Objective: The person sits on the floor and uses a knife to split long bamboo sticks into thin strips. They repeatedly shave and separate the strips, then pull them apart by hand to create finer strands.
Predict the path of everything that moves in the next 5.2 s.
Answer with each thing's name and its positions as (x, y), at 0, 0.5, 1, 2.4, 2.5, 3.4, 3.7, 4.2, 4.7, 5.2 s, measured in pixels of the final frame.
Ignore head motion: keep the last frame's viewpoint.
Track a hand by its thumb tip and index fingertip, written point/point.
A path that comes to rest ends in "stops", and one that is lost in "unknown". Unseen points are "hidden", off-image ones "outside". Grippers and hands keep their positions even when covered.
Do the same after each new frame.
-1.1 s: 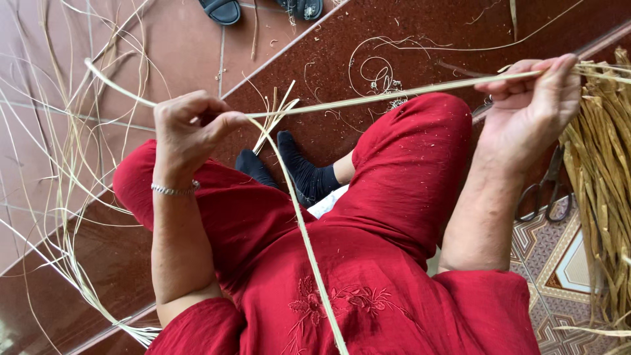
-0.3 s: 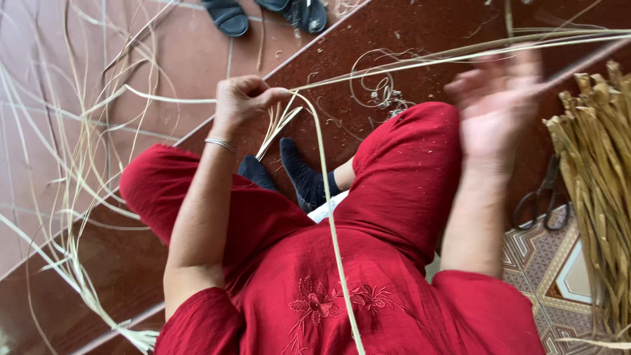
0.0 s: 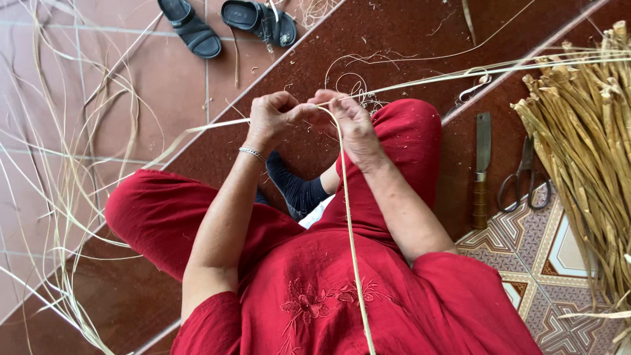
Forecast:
long pale bamboo strip: (320, 106) (303, 110) (291, 111) (189, 258) (179, 206) (256, 121) (270, 112) (301, 122) (294, 114) (301, 104)
left hand: (313, 106)/(300, 110) (294, 105)/(289, 108) (288, 104)/(284, 106) outside/(291, 329) (279, 338)/(271, 289) (242, 132)/(241, 122) (255, 114)/(252, 109) (290, 125)/(283, 122) (274, 114)/(274, 110) (287, 105)/(286, 102)
right hand: (332, 101)/(317, 94) (335, 75)/(325, 81) (342, 60)/(331, 68) outside (476, 255)/(490, 265) (460, 57)/(445, 65) (473, 101)/(439, 71) (346, 106)/(335, 112) (370, 78)/(358, 83) (337, 95)/(325, 85)

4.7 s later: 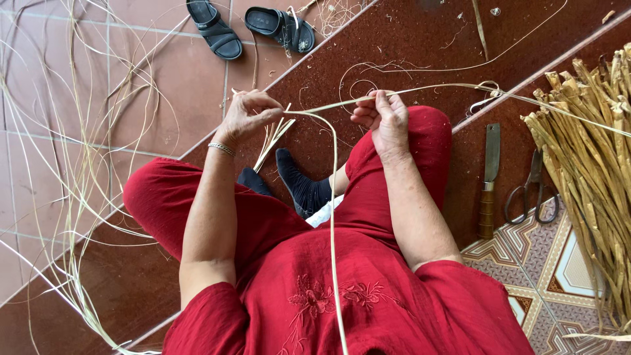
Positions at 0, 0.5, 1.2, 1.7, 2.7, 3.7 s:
long pale bamboo strip: (306, 112) (313, 103) (458, 168) (247, 226) (304, 175) (279, 122)
left hand: (286, 112)/(286, 108) (299, 104)/(298, 101) (322, 268)/(339, 258) (249, 331)/(262, 344) (281, 162)/(279, 156) (263, 129)/(260, 118)
right hand: (381, 82)/(370, 86) (348, 95)/(338, 86) (421, 223)/(411, 232) (446, 334)/(422, 344) (416, 82)/(406, 91) (406, 42)/(394, 48)

